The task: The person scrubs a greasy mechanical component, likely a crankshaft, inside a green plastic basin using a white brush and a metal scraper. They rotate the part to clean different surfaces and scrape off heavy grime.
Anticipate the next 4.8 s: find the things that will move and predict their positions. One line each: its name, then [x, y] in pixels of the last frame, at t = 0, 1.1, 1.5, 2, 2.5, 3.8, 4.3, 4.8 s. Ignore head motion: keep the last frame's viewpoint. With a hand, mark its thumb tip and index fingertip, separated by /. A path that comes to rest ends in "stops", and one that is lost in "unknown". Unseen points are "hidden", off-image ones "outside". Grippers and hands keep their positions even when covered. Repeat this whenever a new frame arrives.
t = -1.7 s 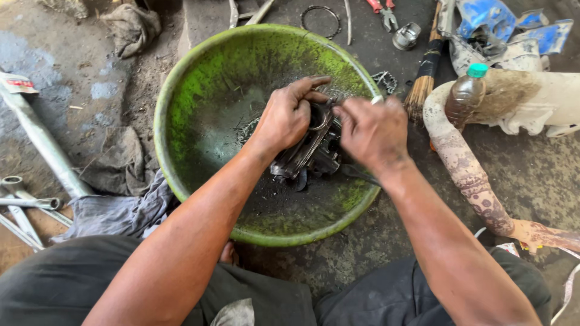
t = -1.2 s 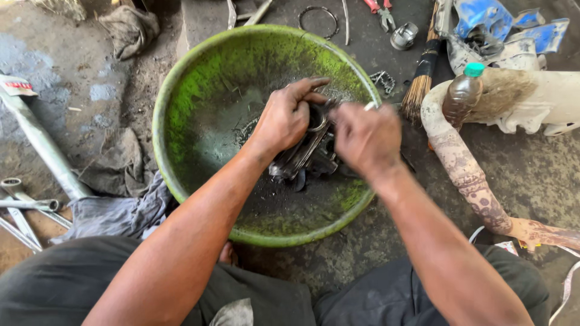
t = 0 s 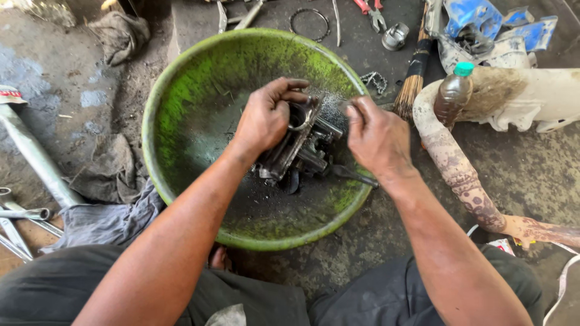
greasy finned engine part: [295, 145] [293, 155] [295, 147] [293, 146] [293, 148] [298, 160] [302, 176] [301, 178]
flat metal scraper: [348, 104] [349, 109] [350, 111] [353, 114] [349, 112] [409, 101] [385, 97] [345, 135]
left hand: [280, 108]/[305, 88] [317, 110]/[316, 103] [307, 106]/[307, 98] [302, 104]/[307, 103] [304, 101]/[306, 101] [304, 112]/[288, 131] [313, 138]/[298, 146] [312, 136]/[297, 143]
right hand: [351, 112]/[350, 113] [321, 134]/[321, 142] [358, 118]/[356, 112] [360, 117]/[354, 111] [356, 110]/[355, 118] [414, 82]/[418, 82] [438, 51]/[386, 101] [412, 79]/[362, 115]

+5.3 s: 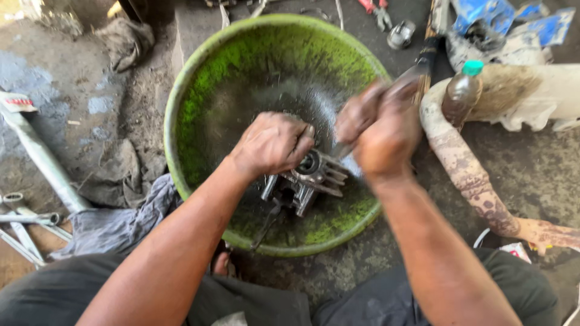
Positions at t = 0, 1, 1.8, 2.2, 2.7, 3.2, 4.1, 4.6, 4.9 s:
greasy finned engine part: [304, 177] [300, 181] [302, 175] [302, 172] [300, 176] [303, 173] [302, 172] [302, 170] [306, 164]
flat metal scraper: [367, 122] [346, 142] [388, 113] [406, 109] [358, 134] [402, 94] [353, 134] [406, 93] [410, 88]
left hand: [310, 136]/[294, 144] [309, 137]/[296, 142] [306, 133]/[295, 141] [305, 129]/[293, 139] [305, 130]/[293, 137] [306, 132]/[292, 140] [305, 131]/[293, 137] [303, 125]/[290, 138] [299, 115]/[292, 130]
right hand: [419, 80]/[378, 117] [391, 90]/[357, 120] [420, 88]/[386, 108] [433, 93]/[389, 121] [389, 95]/[357, 123] [385, 93]/[360, 123] [343, 126]/[340, 147] [410, 91]/[378, 121] [464, 41]/[390, 86]

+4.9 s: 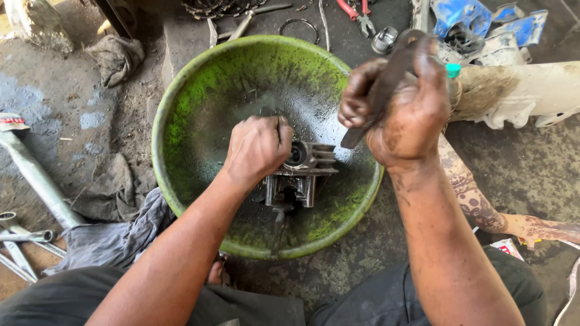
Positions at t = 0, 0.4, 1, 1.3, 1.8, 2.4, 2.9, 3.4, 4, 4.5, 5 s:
greasy finned engine part: [295, 168] [301, 158] [303, 154] [303, 156] [302, 157] [301, 157] [302, 158] [299, 169] stops
flat metal scraper: [382, 91] [374, 109] [411, 124] [368, 123] [409, 128] [384, 125] [349, 127] [380, 130] [380, 129] [338, 143] [341, 135]
left hand: [284, 121]/[280, 136] [283, 117]/[281, 129] [278, 115]/[276, 128] [280, 115]/[278, 128] [279, 117]/[278, 127] [281, 119]/[277, 132] [284, 119]/[280, 129] [291, 130]/[281, 140] [285, 125]/[279, 135] [288, 118]/[286, 125] [285, 122]/[279, 135]
right hand: [429, 44]/[364, 89] [437, 61]/[381, 118] [492, 117]/[419, 133] [430, 94]/[386, 125] [436, 109]/[406, 147] [437, 101]/[402, 138] [379, 94]/[372, 121] [439, 78]/[401, 118] [456, 83]/[412, 124] [409, 84]/[379, 121] [402, 97]/[377, 132]

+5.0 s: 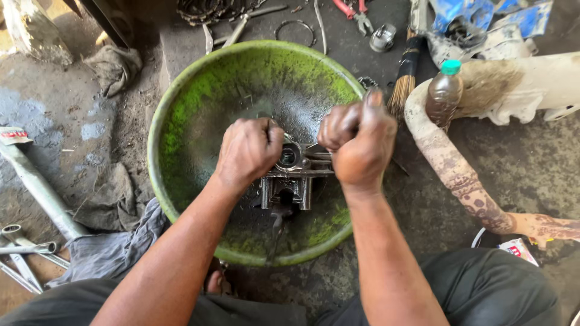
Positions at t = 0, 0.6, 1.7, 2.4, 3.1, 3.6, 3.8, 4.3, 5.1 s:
flat metal scraper: [331, 139] [333, 140] [364, 133] [398, 148] [335, 140] [359, 130] [338, 140] [352, 133] [375, 111]
right hand: [391, 97]/[367, 134] [399, 71]/[372, 109] [432, 84]/[402, 131] [424, 132]/[390, 161] [393, 108]/[374, 129] [453, 83]/[402, 121] [412, 79]/[375, 113] [436, 72]/[400, 108] [469, 46]/[414, 78]

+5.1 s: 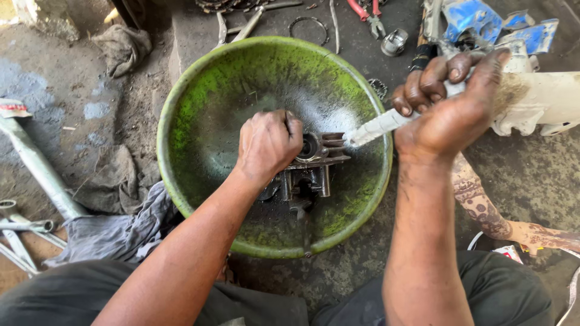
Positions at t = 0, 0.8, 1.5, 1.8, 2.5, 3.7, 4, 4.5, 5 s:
flat metal scraper: [399, 115] [356, 135] [382, 113] [372, 111] [341, 146] [347, 119] [333, 127] [344, 114] [326, 127]
right hand: [498, 62]/[442, 87] [422, 51]/[385, 83] [458, 55]/[413, 82] [439, 36]/[394, 72] [368, 67]/[350, 102] [443, 46]/[399, 84] [395, 44]/[366, 86] [371, 41]/[349, 81] [377, 40]/[356, 91]

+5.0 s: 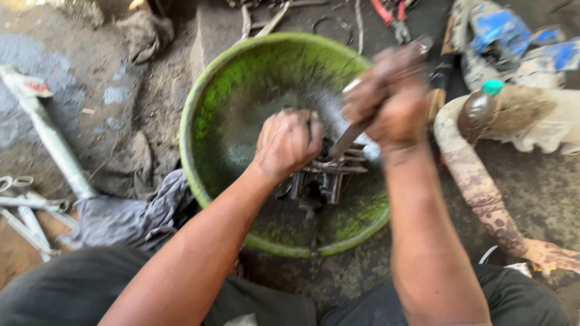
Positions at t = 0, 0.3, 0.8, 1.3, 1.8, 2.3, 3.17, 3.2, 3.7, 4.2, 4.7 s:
greasy finned engine part: [320, 169] [323, 167] [321, 170] [322, 171] [321, 172] [330, 164] [335, 158] stops
flat metal scraper: [355, 131] [366, 124] [373, 113] [357, 130] [343, 146] [409, 124] [379, 160] [382, 159] [385, 137] [375, 147] [367, 153]
left hand: [314, 121]/[309, 132] [314, 122]/[309, 130] [315, 126]/[308, 136] [317, 125]/[309, 135] [320, 120]/[314, 128] [323, 118]/[314, 130] [332, 138]/[319, 124] [331, 138]/[318, 125] [325, 134]/[315, 125] [328, 136]/[317, 123] [330, 137]/[319, 125]
right hand: [418, 48]/[389, 98] [391, 59]/[367, 104] [438, 30]/[404, 77] [410, 46]/[387, 91] [390, 59]/[375, 97] [517, 80]/[472, 89] [375, 170]/[369, 156] [375, 168]/[368, 156] [388, 147]/[385, 131] [374, 154]/[379, 132] [369, 162]/[367, 141]

